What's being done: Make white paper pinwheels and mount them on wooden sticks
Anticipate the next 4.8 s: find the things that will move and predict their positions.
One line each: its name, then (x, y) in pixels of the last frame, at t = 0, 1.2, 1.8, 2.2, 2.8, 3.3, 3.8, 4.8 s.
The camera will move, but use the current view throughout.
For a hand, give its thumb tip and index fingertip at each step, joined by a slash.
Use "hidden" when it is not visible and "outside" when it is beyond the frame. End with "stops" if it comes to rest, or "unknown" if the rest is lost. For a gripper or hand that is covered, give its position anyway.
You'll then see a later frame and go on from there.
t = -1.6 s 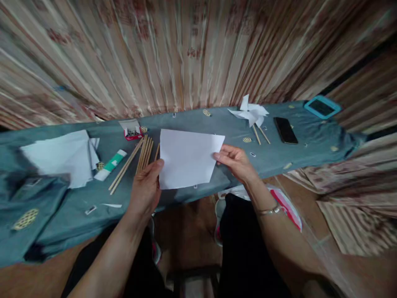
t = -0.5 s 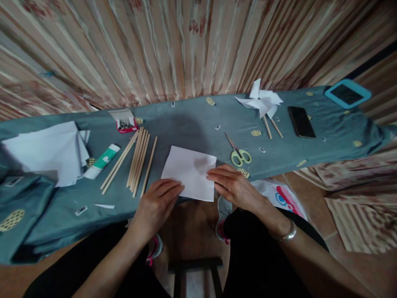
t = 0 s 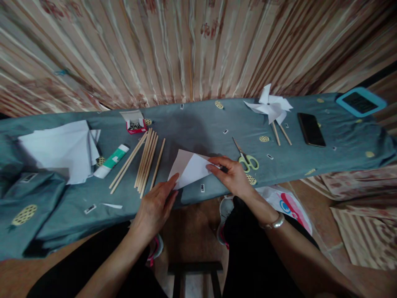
white square paper sheet: (191, 169) (183, 167) (183, 168) (183, 168) (183, 168) (189, 166) (189, 166) (189, 173)
left hand: (176, 192)/(181, 175) (197, 205)/(195, 181) (196, 206)/(195, 182) (196, 206)/(196, 183) (196, 207)/(196, 183) (196, 205)/(195, 182) (196, 203)/(199, 182) (171, 226)/(175, 204)
right hand: (208, 167)/(205, 164) (198, 157)/(196, 157) (196, 158)/(196, 159) (196, 157)/(195, 159) (195, 159)/(199, 144) (211, 162)/(218, 144) (202, 169)/(209, 149) (206, 165)/(205, 152)

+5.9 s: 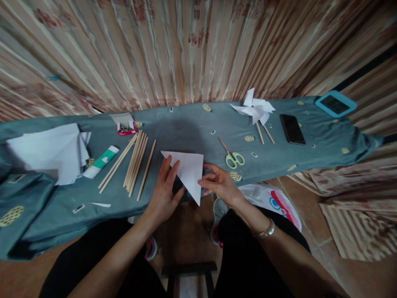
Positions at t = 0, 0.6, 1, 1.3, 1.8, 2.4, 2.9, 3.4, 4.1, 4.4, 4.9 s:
white square paper sheet: (189, 171) (183, 172) (179, 172) (180, 176) (183, 175) (171, 180) stops
scissors with light green handles: (231, 156) (231, 156) (231, 156) (229, 155) (224, 159) (204, 184) (203, 186) (201, 186) stops
left hand: (181, 185)/(180, 161) (176, 168)/(157, 147) (172, 159)/(172, 160) (175, 162)/(174, 161) (184, 163)/(181, 163) (176, 168)/(172, 166) stops
right hand: (197, 182)/(200, 168) (188, 190)/(193, 172) (187, 192)/(189, 176) (235, 158)/(235, 154) (223, 162)/(223, 154) (205, 201)/(199, 180) (200, 202)/(196, 183) (200, 199)/(194, 186) (197, 199)/(195, 183) (196, 203)/(195, 183) (197, 199)/(193, 183)

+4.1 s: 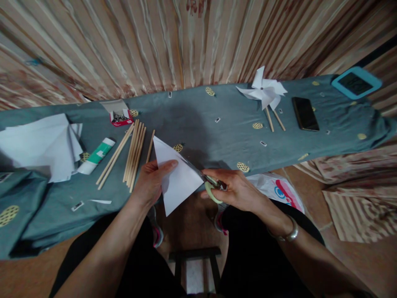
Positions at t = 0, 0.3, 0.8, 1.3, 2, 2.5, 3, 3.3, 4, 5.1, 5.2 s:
white square paper sheet: (174, 175) (175, 176) (174, 176) (175, 177) (178, 179) (180, 180) (182, 182) (181, 187) (184, 191) (186, 201) (186, 201)
left hand: (181, 164)/(177, 162) (182, 164)/(177, 163) (181, 163)/(175, 162) (181, 165)/(177, 163) (186, 167)/(182, 166) (187, 169)/(184, 169) (188, 172)/(186, 173) (188, 172)/(186, 173) (193, 175)/(191, 175) (197, 182)/(197, 182) (198, 184)/(198, 184)
right hand: (203, 194)/(199, 176) (202, 197)/(199, 176) (202, 194)/(198, 177) (203, 190)/(198, 180) (201, 194)/(199, 180) (200, 196)/(197, 183) (201, 198)/(198, 183) (205, 199)/(197, 186) (210, 190)/(197, 175) (211, 187)/(198, 175) (211, 186)/(198, 174)

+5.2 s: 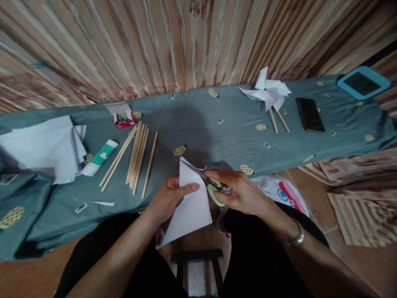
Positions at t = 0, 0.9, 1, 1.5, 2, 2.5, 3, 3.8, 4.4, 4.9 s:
white square paper sheet: (189, 204) (192, 208) (192, 207) (174, 179) (155, 160) (148, 157) (145, 156) (182, 156) (185, 158) (189, 164)
scissors with light green handles: (207, 180) (208, 182) (209, 182) (231, 147) (230, 138) (221, 137) stops
thin white paper sliver: hidden hidden hidden (192, 160) (192, 160) (192, 160) (185, 164) hidden hidden hidden
left hand: (202, 187)/(201, 186) (204, 189)/(203, 190) (204, 190)/(203, 191) (174, 163)/(170, 163) (138, 146)/(141, 143) (130, 145)/(130, 139) (126, 143)/(127, 138) (162, 148)/(166, 144) (167, 149)/(175, 144) (167, 144)/(181, 142)
right hand: (214, 189)/(201, 177) (214, 189)/(201, 176) (214, 189)/(200, 177) (232, 156)/(235, 142) (232, 144)/(237, 135) (226, 141)/(224, 143) (191, 161)/(188, 161) (206, 149)/(202, 143) (210, 153)/(203, 145) (210, 152)/(201, 161)

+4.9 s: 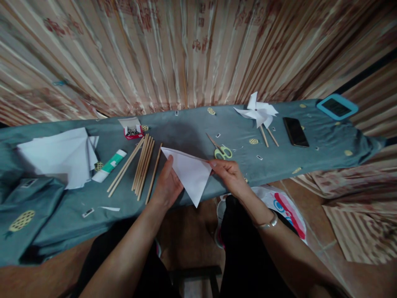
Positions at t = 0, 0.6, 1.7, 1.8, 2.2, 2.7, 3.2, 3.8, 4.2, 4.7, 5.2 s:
white square paper sheet: (191, 172) (189, 174) (192, 167) (193, 167) (190, 178) (186, 176) stops
left hand: (173, 154)/(185, 153) (187, 164)/(178, 150) (182, 189)/(194, 179) (183, 188)/(194, 179) (183, 201)/(190, 197) (186, 201)/(193, 185) (195, 208)/(194, 186) (193, 205)/(194, 183) stops
right hand: (210, 162)/(202, 169) (197, 182)/(187, 170) (205, 185)/(190, 177) (205, 185)/(190, 177) (205, 188)/(202, 190) (198, 173)/(197, 175) (197, 171)/(197, 173) stops

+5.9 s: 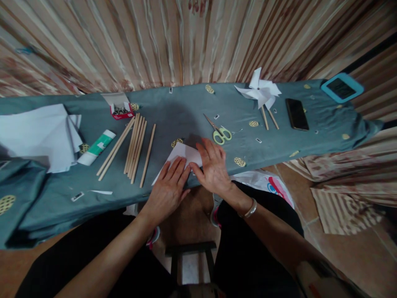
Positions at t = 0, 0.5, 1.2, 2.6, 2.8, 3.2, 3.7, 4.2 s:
white square paper sheet: (180, 158) (186, 160) (182, 162) (187, 151) (178, 144) (179, 144) (184, 135) (179, 137)
scissors with light green handles: (219, 132) (219, 132) (219, 132) (219, 132) (219, 132) (219, 132) (219, 132) (224, 125)
left hand: (187, 187)/(190, 166) (173, 194)/(178, 174) (154, 207)/(155, 190) (175, 171)/(172, 152) (164, 154)/(150, 132) (167, 152)/(164, 158) (167, 143)/(165, 149) (168, 146)/(165, 146)
right hand: (192, 163)/(195, 145) (213, 161)/(215, 142) (220, 160)/(222, 141) (204, 155)/(196, 154) (201, 147)/(190, 146) (204, 143)/(195, 145) (195, 149)/(193, 141) (228, 127)/(226, 123)

